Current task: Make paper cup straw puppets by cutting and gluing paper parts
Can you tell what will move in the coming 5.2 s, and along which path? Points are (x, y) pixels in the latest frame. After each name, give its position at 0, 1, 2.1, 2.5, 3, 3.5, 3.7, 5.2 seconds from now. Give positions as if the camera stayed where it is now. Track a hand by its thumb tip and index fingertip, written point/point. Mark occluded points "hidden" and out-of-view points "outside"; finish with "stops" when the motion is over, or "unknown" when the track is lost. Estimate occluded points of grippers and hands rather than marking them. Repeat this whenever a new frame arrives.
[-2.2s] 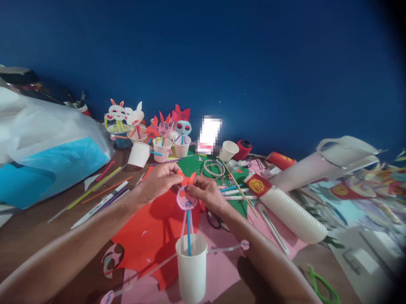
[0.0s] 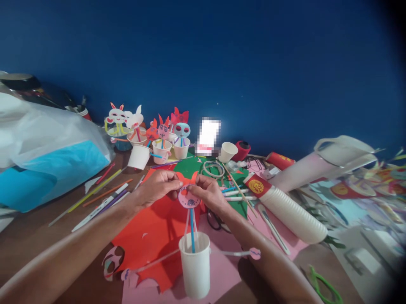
paper cup straw puppet with pink face and orange ears: (194, 247) (197, 245) (194, 248) (193, 240) (189, 227) (187, 222) (187, 222) (187, 200)
left hand: (183, 183)/(180, 191) (186, 184)/(185, 189) (184, 188)/(182, 193) (183, 183)/(183, 187) (178, 175)/(177, 179) (176, 171)/(174, 176) (176, 171)/(174, 177) (180, 171)/(177, 175)
right hand: (188, 188)/(190, 187) (189, 187)/(187, 186) (188, 186)/(188, 188) (193, 180)/(194, 189) (198, 174)/(194, 185) (186, 186)/(188, 195) (184, 190)/(184, 198) (187, 193)/(188, 199)

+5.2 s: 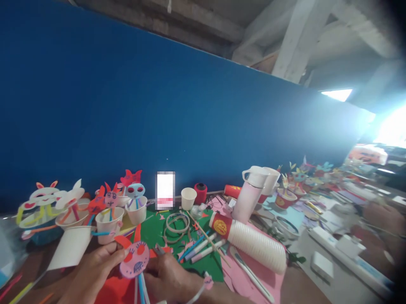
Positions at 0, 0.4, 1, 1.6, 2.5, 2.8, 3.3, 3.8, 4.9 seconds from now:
paper cup straw puppet with pink face and orange ears: (142, 291) hidden hidden outside outside outside outside outside outside
right hand: (146, 276)/(148, 286) (145, 278)/(143, 286) (150, 249)/(153, 267) (145, 262)/(147, 261) (147, 259)/(148, 264) (153, 250)/(154, 263) (145, 261)/(147, 263) (147, 259)/(147, 263) (158, 243)/(157, 247)

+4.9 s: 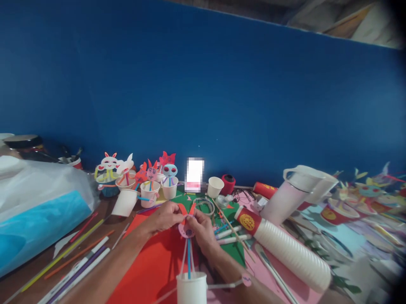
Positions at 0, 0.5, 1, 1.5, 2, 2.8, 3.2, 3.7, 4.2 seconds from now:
paper cup straw puppet with pink face and orange ears: (191, 280) (191, 284) (189, 281) (191, 284) (192, 282) (190, 279) (190, 278) (186, 262) (183, 258)
left hand: (186, 217)/(181, 223) (184, 219)/(182, 224) (184, 217)/(179, 222) (183, 219)/(180, 224) (184, 218)/(181, 222) (185, 216)/(182, 221) (185, 216)/(182, 221) (179, 207)/(175, 211) (176, 203)/(173, 207)
right hand: (187, 217)/(186, 220) (187, 218)/(187, 222) (190, 215)/(189, 223) (186, 218)/(185, 219) (187, 216)/(186, 220) (187, 216)/(186, 219) (187, 216)/(186, 219) (192, 210)/(189, 223) (182, 223)/(185, 231)

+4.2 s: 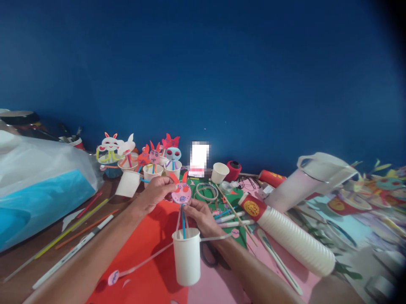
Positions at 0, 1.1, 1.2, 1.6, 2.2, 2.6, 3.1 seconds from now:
paper cup straw puppet with pink face and orange ears: (186, 239) (186, 238) (185, 237) (185, 238) (186, 237) (188, 232) (194, 221)
left hand: (179, 186)/(175, 191) (180, 182)/(176, 190) (180, 182)/(176, 190) (177, 178)/(176, 187) (180, 183)/(180, 193) (178, 183)/(179, 193) (168, 215)/(172, 212)
right hand: (185, 206)/(188, 214) (185, 206)/(188, 212) (185, 206)/(188, 212) (184, 207)/(187, 212) (185, 205)/(188, 211) (189, 201)/(192, 208) (199, 191)/(200, 198)

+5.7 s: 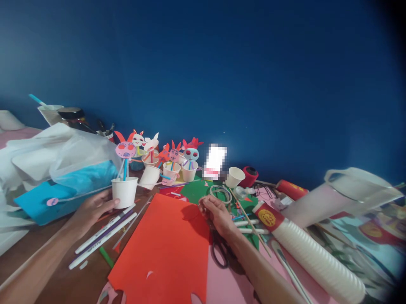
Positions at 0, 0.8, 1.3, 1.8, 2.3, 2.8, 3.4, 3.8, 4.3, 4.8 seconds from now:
right hand: (205, 199)/(200, 204) (204, 200)/(200, 205) (204, 200)/(200, 205) (206, 199)/(202, 204) (207, 201)/(207, 205) (210, 208)/(211, 209) (218, 221)/(220, 219) (217, 227)/(218, 225) (237, 184)/(234, 185) (233, 184)/(233, 182)

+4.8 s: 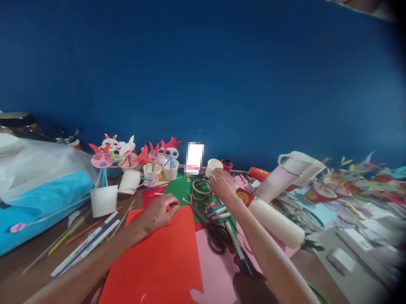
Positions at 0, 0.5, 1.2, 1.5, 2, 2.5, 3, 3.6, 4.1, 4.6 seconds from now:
empty white paper cup: (213, 167) (214, 167) (219, 165) (220, 164) (222, 163) (223, 165) (233, 149) (237, 156) (236, 157) (227, 162)
left hand: (178, 205)/(179, 209) (172, 210)/(173, 215) (172, 210)/(174, 217) (179, 207)/(181, 210) (225, 185)/(214, 174) (223, 185)/(219, 176) (231, 186)/(224, 178) (228, 183)/(221, 178) unknown
right hand: (211, 177)/(212, 175) (214, 175)/(213, 170) (220, 170)/(219, 166) (225, 168)/(222, 165) (229, 169)/(225, 165) (231, 167)/(227, 164) (245, 157)/(241, 154) (252, 167)/(247, 162) (252, 167)/(246, 163) (243, 172)/(237, 168)

